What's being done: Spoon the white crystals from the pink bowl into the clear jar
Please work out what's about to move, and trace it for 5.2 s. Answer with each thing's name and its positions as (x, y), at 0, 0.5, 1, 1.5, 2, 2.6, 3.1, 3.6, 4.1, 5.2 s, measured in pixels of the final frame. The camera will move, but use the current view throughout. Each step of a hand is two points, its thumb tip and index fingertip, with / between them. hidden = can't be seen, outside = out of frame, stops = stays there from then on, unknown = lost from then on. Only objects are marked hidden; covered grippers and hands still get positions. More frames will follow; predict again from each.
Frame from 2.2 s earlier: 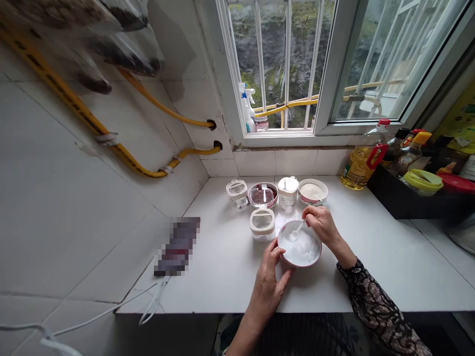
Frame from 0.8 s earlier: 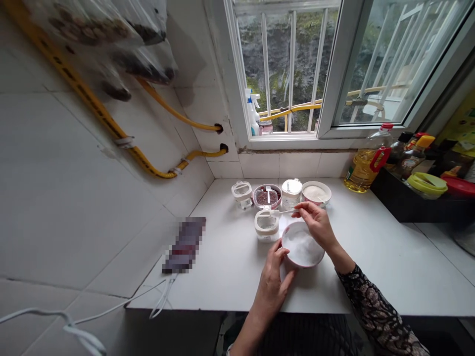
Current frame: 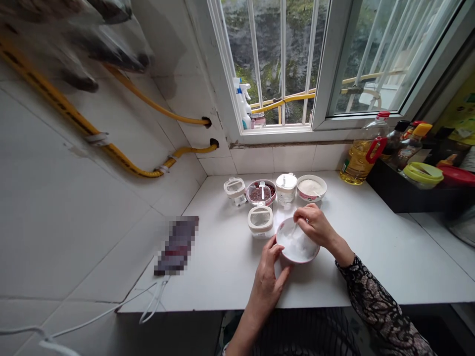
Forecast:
small white plastic spoon: (293, 228) (297, 224) (271, 213) (294, 224) (294, 225) (276, 211) (285, 215) (295, 226) (298, 222) (299, 221)
right hand: (300, 217)/(296, 224) (309, 209)/(305, 213) (285, 211)/(279, 213) (303, 211)/(298, 217) (306, 212)/(301, 215) (291, 207)/(287, 208) (300, 207)/(292, 211) (302, 216)/(298, 222) (311, 209)/(306, 212) (308, 208)/(303, 214)

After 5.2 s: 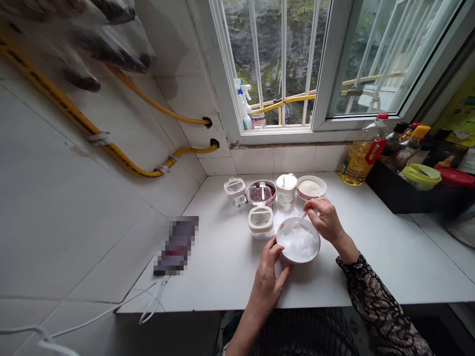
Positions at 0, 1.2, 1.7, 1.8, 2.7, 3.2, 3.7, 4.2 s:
small white plastic spoon: (299, 222) (291, 214) (275, 213) (290, 213) (300, 223) (298, 223) (293, 226) (293, 226)
right hand: (309, 209)/(304, 214) (303, 206)/(299, 207) (292, 211)/(283, 213) (302, 206)/(295, 209) (312, 209)/(307, 213) (310, 210)/(305, 213) (302, 213)/(297, 218) (303, 214)/(298, 220)

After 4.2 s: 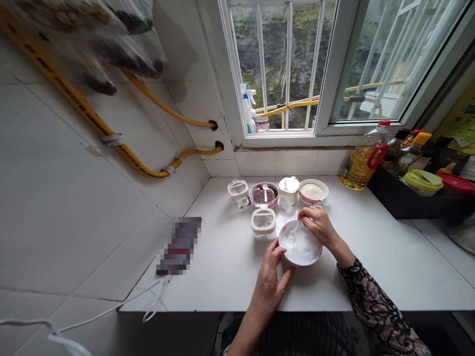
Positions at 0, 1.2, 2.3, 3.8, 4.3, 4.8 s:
small white plastic spoon: (295, 228) (300, 224) (278, 212) (305, 230) (304, 228) (279, 214)
right hand: (305, 217)/(300, 222) (308, 215)/(302, 220) (293, 211)/(286, 211) (308, 217)/(306, 225) (314, 212)/(309, 217) (293, 214)/(287, 214)

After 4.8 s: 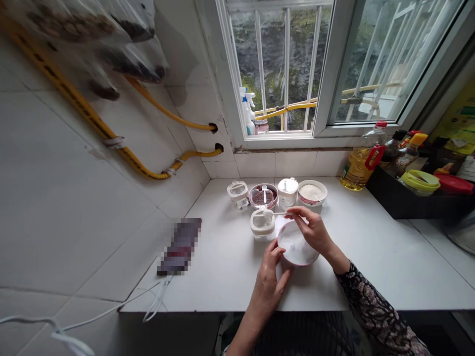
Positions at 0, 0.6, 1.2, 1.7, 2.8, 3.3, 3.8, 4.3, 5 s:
small white plastic spoon: (278, 215) (299, 225) (298, 229) (296, 225) (294, 229) (296, 228) (287, 216) (283, 215) (296, 228)
right hand: (291, 214)/(285, 214) (307, 215)/(302, 220) (310, 215)/(304, 219) (308, 214)/(303, 216) (301, 222)/(296, 228) (309, 215)/(303, 218) (299, 210)/(294, 211) (297, 212)/(289, 214) (307, 217)/(301, 220)

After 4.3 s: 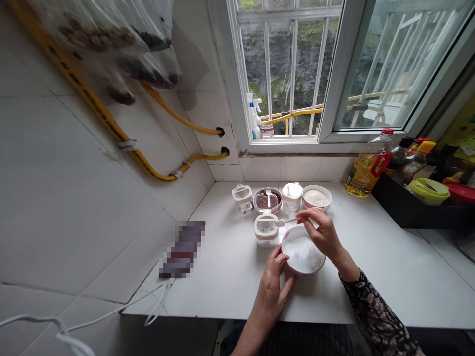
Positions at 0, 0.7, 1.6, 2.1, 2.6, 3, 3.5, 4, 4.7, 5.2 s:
small white plastic spoon: (287, 221) (300, 234) (275, 223) (307, 231) (301, 236) (302, 233) (282, 217) (302, 228) (301, 236) (301, 237)
right hand: (301, 217)/(294, 219) (311, 223)/(305, 226) (291, 222)/(282, 225) (313, 221)/(308, 227) (313, 223)/(307, 227) (314, 221)/(309, 224) (296, 217)/(289, 218) (313, 217)/(307, 221) (312, 222)/(307, 227) (311, 223)/(306, 228)

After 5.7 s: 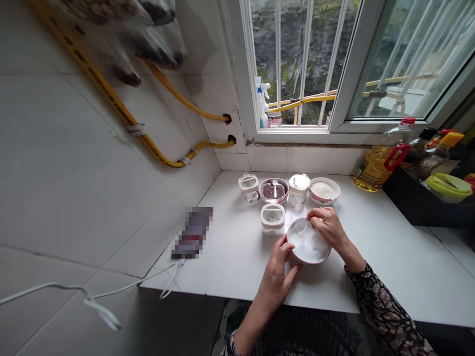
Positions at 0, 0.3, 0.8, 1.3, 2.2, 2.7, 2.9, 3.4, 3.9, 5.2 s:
small white plastic spoon: (304, 229) (306, 226) (289, 203) (307, 217) (306, 224) (280, 214) (297, 210) (303, 225) stops
right hand: (312, 218)/(307, 224) (318, 214)/(313, 217) (303, 202)/(299, 203) (316, 208)/(310, 213) (319, 211)/(315, 213) (296, 212)/(287, 215) (312, 206)/(305, 209) (313, 215)/(307, 220) (317, 213)/(312, 217) (314, 215)/(309, 220)

